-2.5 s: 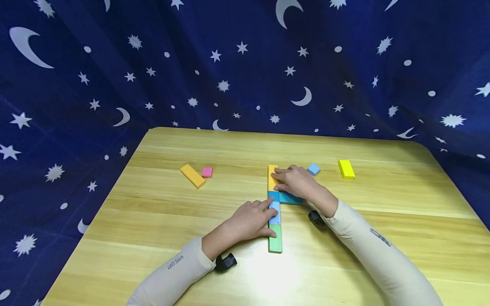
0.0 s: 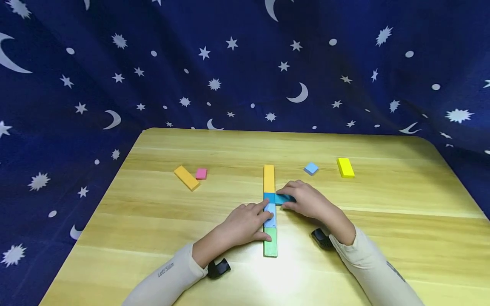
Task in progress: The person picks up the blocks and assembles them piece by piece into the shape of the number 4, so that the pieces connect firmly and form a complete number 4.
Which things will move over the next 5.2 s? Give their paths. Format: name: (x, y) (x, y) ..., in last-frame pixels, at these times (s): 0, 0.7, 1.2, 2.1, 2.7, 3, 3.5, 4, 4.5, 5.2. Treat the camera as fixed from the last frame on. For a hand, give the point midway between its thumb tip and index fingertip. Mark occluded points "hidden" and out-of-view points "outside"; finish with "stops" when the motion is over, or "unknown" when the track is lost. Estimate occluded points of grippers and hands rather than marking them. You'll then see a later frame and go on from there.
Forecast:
right hand: (285, 202) (284, 201) (282, 202) (276, 222) unknown

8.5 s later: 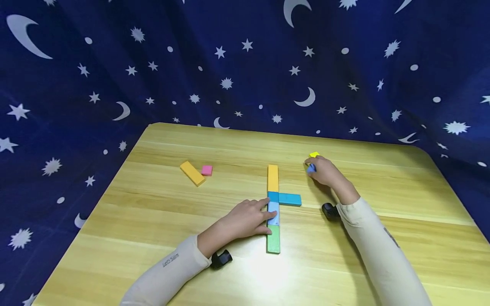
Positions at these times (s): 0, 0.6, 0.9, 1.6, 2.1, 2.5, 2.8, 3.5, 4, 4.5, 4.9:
yellow rectangular block: (316, 158) (283, 145) (268, 150) (238, 160) (229, 178) (233, 184) (238, 180) stops
small light blue square block: (311, 169) (281, 157) (271, 152) (239, 175) (231, 195) (234, 199) stops
right hand: (314, 168) (285, 157) (274, 151) (237, 175) (230, 195) (234, 192) (247, 183) (280, 208) (280, 211) (291, 196) (290, 196)

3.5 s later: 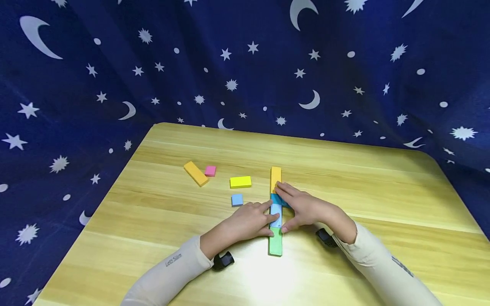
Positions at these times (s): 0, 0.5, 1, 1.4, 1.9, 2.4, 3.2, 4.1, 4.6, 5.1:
left hand: (283, 229) (284, 229) (284, 228) (284, 228) (284, 228) (284, 227) (249, 185) (249, 189) (252, 191) (226, 186)
right hand: (283, 210) (283, 214) (294, 199) (293, 198) (286, 201) (282, 212) unknown

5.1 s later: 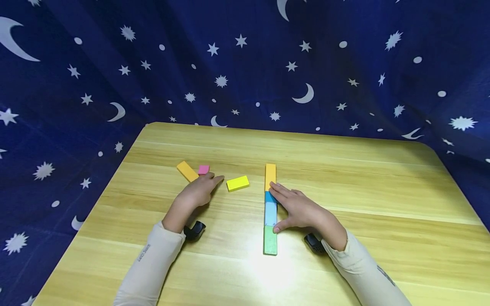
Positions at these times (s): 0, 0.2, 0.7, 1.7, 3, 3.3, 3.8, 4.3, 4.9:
yellow rectangular block: (237, 183) (237, 183) (242, 186) (255, 197) (256, 200) stops
left hand: (219, 185) (222, 183) (244, 195) (257, 201) (259, 203) (259, 202) (260, 202) (261, 202) (270, 201)

